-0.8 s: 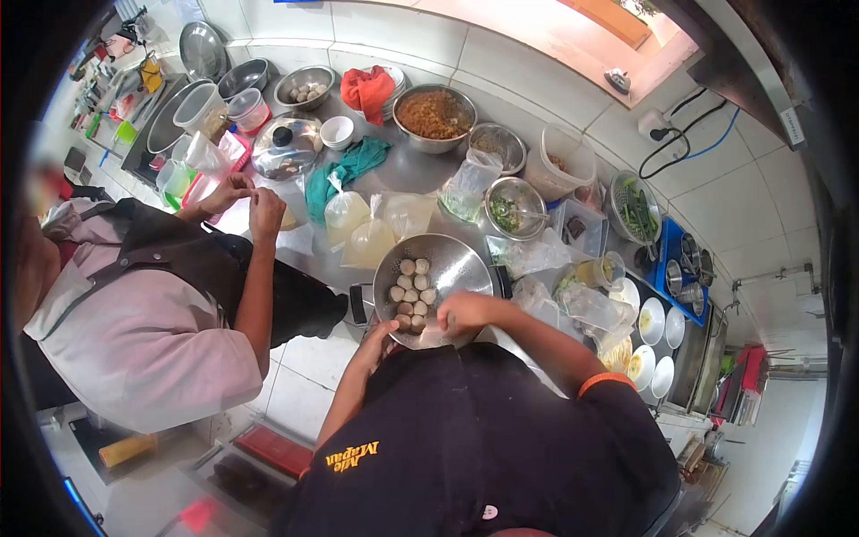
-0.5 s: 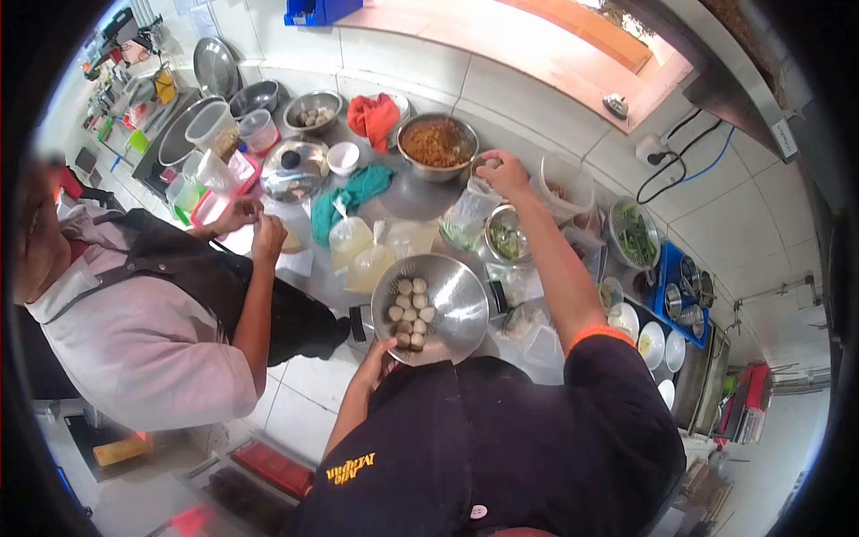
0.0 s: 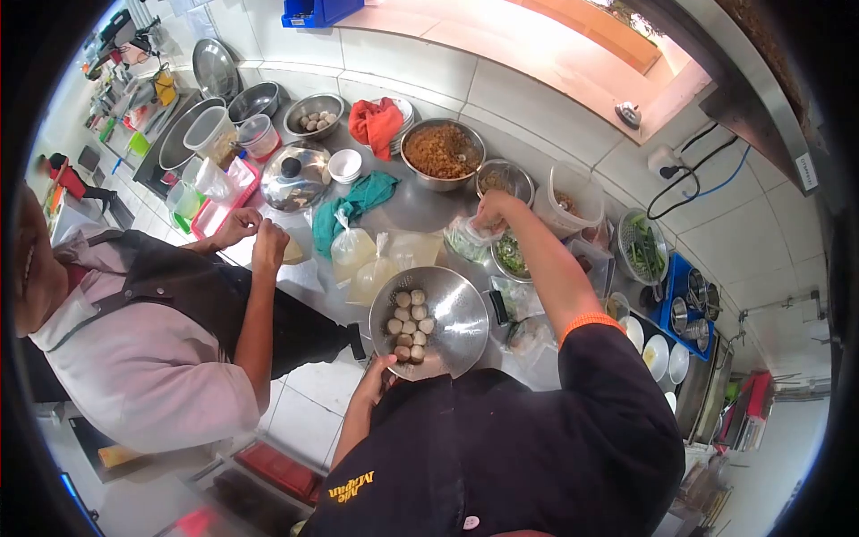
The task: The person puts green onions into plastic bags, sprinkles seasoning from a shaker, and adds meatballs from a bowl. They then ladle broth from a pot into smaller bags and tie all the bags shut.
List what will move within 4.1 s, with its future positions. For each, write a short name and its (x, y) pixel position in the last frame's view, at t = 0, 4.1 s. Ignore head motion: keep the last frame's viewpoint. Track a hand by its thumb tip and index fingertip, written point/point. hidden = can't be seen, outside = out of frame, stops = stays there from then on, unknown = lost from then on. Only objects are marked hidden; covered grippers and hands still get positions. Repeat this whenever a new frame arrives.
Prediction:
steel pan of meatballs with black handles: (429, 322) (222, 70)

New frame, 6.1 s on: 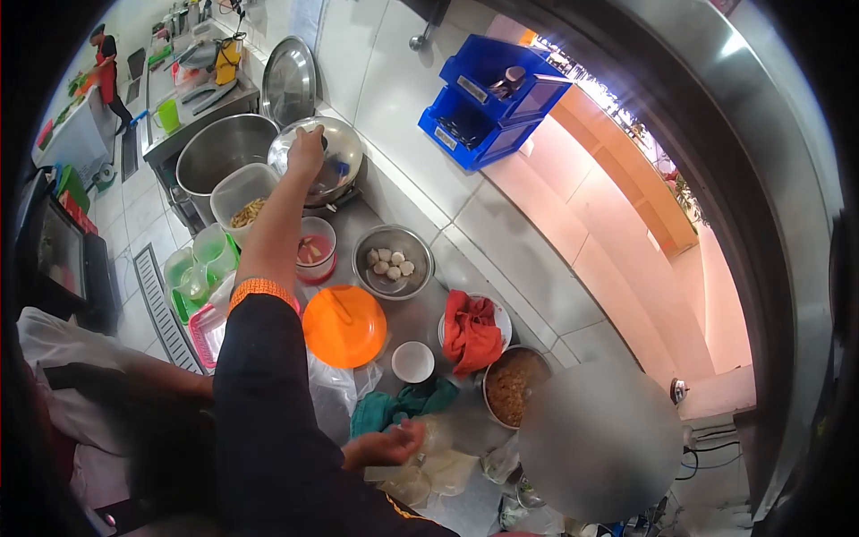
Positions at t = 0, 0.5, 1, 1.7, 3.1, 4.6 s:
whitish plastic bag of food: hidden hidden hidden outside outside (461, 527)

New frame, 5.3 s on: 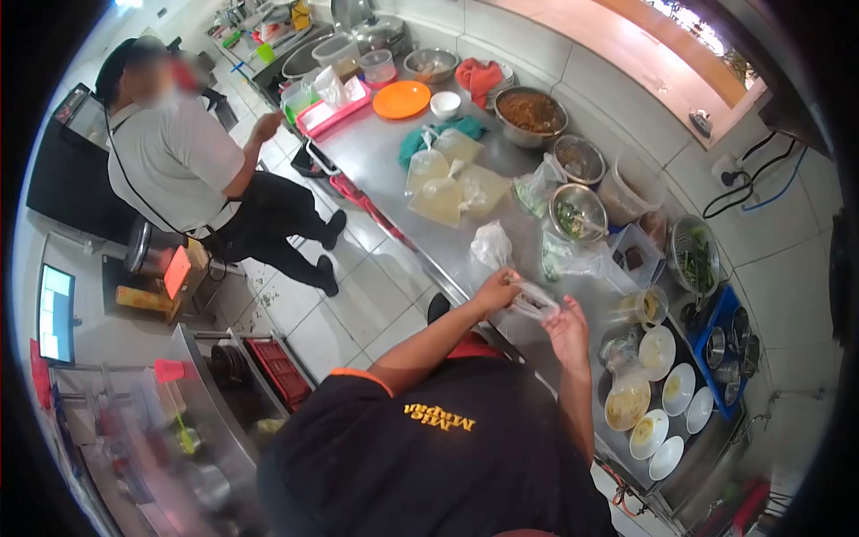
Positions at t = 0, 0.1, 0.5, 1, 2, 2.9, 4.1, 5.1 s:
whitish plastic bag of food: (491, 246) (491, 246) (491, 246) (491, 246) (496, 238) (376, 245) (364, 105) (363, 96)
whitish plastic bag of food: (534, 299) (536, 303) (541, 307) (531, 300) (497, 277) (378, 271) (378, 118) (376, 121)
clear bag of green onions: (538, 187) (538, 187) (538, 187) (538, 187) (538, 187) (524, 201) (537, 262) (486, 205)
clear bag of green onions: (570, 259) (570, 259) (570, 259) (570, 259) (562, 260) (518, 221) (528, 265) (470, 214)
clear bag of green onions: (619, 353) (619, 353) (619, 353) (619, 353) (571, 304) (512, 236) (514, 262) (457, 212)
left hand: (520, 290)/(521, 282) (520, 286)/(521, 278) (531, 301)/(527, 295) (513, 287)/(524, 284) (484, 250)/(487, 245) (357, 247)/(362, 240) (362, 104)/(358, 102) (351, 404)/(343, 402)
right hand: (561, 313)/(565, 297) (559, 311)/(563, 297) (559, 318)/(571, 306) (626, 362)/(640, 346) (594, 276)/(595, 267) (547, 174)/(547, 171) (565, 255)/(571, 244) (502, 190)/(507, 191)

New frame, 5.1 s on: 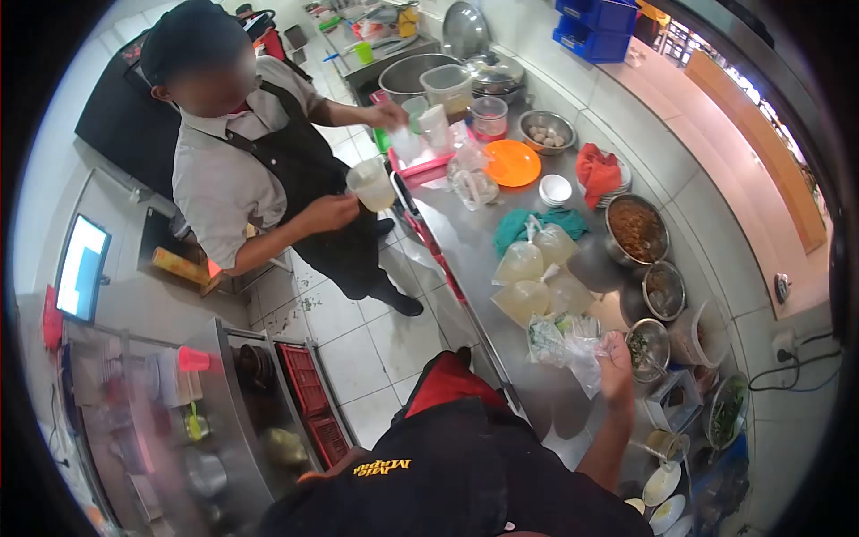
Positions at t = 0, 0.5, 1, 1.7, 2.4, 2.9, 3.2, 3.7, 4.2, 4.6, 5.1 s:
clear bag of green onions: (573, 336) (543, 366) (538, 380) (599, 352) (602, 337) stops
clear bag of green onions: (557, 344) (529, 374) (531, 397) (578, 359) stops
clear bag of green onions: (548, 344) (510, 367) (537, 364) (570, 359) hidden hidden hidden hidden hidden hidden hidden
left hand: (374, 451)/(366, 445) (370, 380)/(370, 378) (343, 362)/(345, 363) (394, 404)/(394, 400) (396, 420)/(390, 419) (400, 402)/(397, 398) (410, 396)/(409, 391) (419, 402)/(417, 394) (419, 405)/(417, 395) (416, 402)/(414, 391) (431, 426)/(430, 410)
right hand: (599, 346)/(604, 349) (564, 362)/(568, 362) (567, 412)/(569, 414) (617, 372)/(624, 364) (589, 438)/(592, 437) (590, 441)/(592, 443) (566, 458)/(566, 449) (555, 476)/(546, 476) (564, 477)/(542, 473) (579, 477)/(554, 465) (589, 471)/(570, 457)

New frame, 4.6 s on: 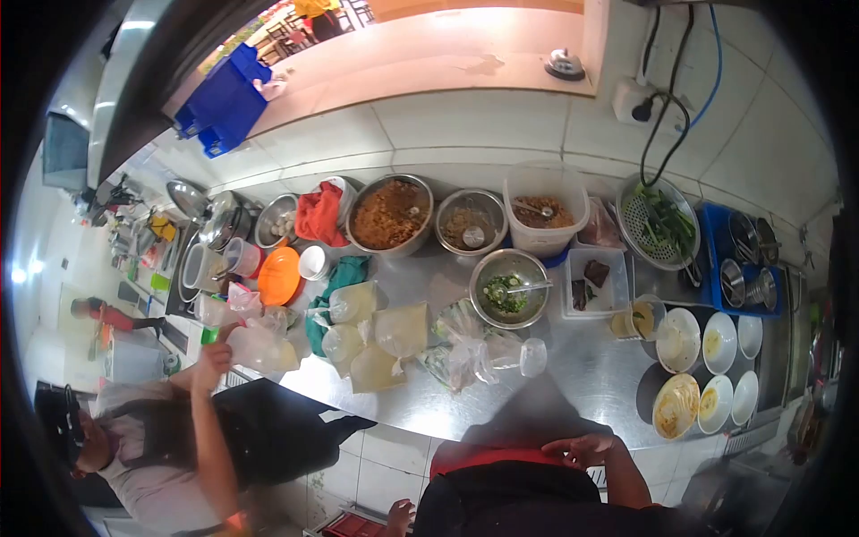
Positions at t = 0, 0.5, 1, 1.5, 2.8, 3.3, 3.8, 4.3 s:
small clear plastic bag: (515, 356) (515, 356) (515, 356) (508, 365) (454, 449) (460, 436) (448, 440) (443, 436)
left hand: (410, 496)/(404, 489) (438, 503)/(431, 488) (431, 508)/(430, 506) (443, 510)/(444, 508) (422, 468)/(426, 463) (443, 467)/(425, 445) (437, 460)/(419, 442) (403, 460)/(395, 457)
right hand: (575, 443)/(546, 451) (565, 444)/(542, 442) (518, 387)/(524, 343) (531, 372)/(532, 367) (446, 449)/(442, 443) (453, 441)/(454, 437) (442, 455)/(458, 453) (453, 427)/(454, 406)

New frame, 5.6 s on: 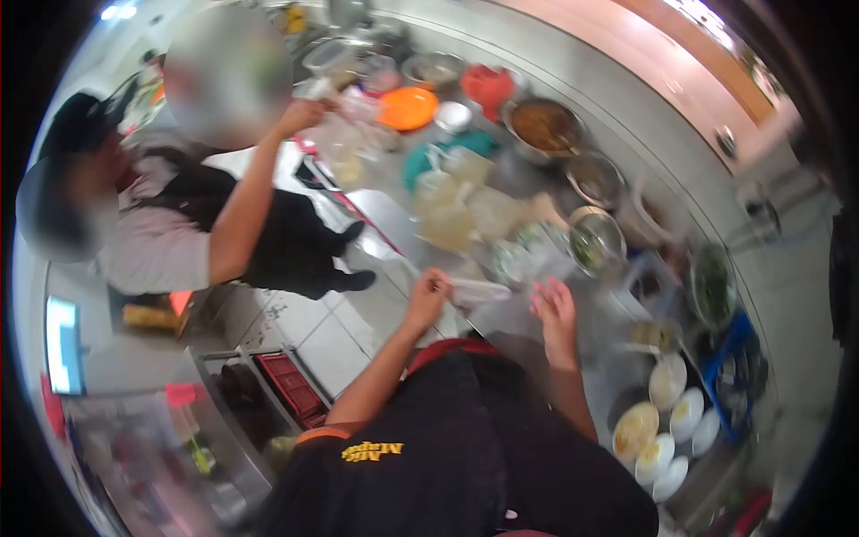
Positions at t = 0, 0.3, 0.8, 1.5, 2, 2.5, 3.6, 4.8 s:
clear bag of green onions: (544, 243) (544, 243) (535, 245) (547, 284) (549, 305) (552, 308) (566, 303) (571, 302)
clear bag of green onions: (514, 260) (514, 260) (514, 264) (518, 294) (523, 306) stops
small clear plastic bag: (472, 290) (473, 292) (467, 296) (465, 289) (474, 297) (444, 305) hidden (391, 387)
left hand: (450, 286)/(447, 284) (449, 294)/(443, 289) (446, 306)/(440, 289) (452, 298)/(439, 278) (465, 316)/(459, 295) (423, 296)/(426, 301) (378, 399)/(379, 410) (381, 393)/(380, 400)
right hand: (540, 298)/(550, 280) (551, 278)/(583, 261) (537, 253)/(540, 240) (538, 310)/(540, 300) (544, 319)/(553, 316) (555, 336)/(561, 325) (557, 339)/(555, 326) (539, 328)/(541, 304)

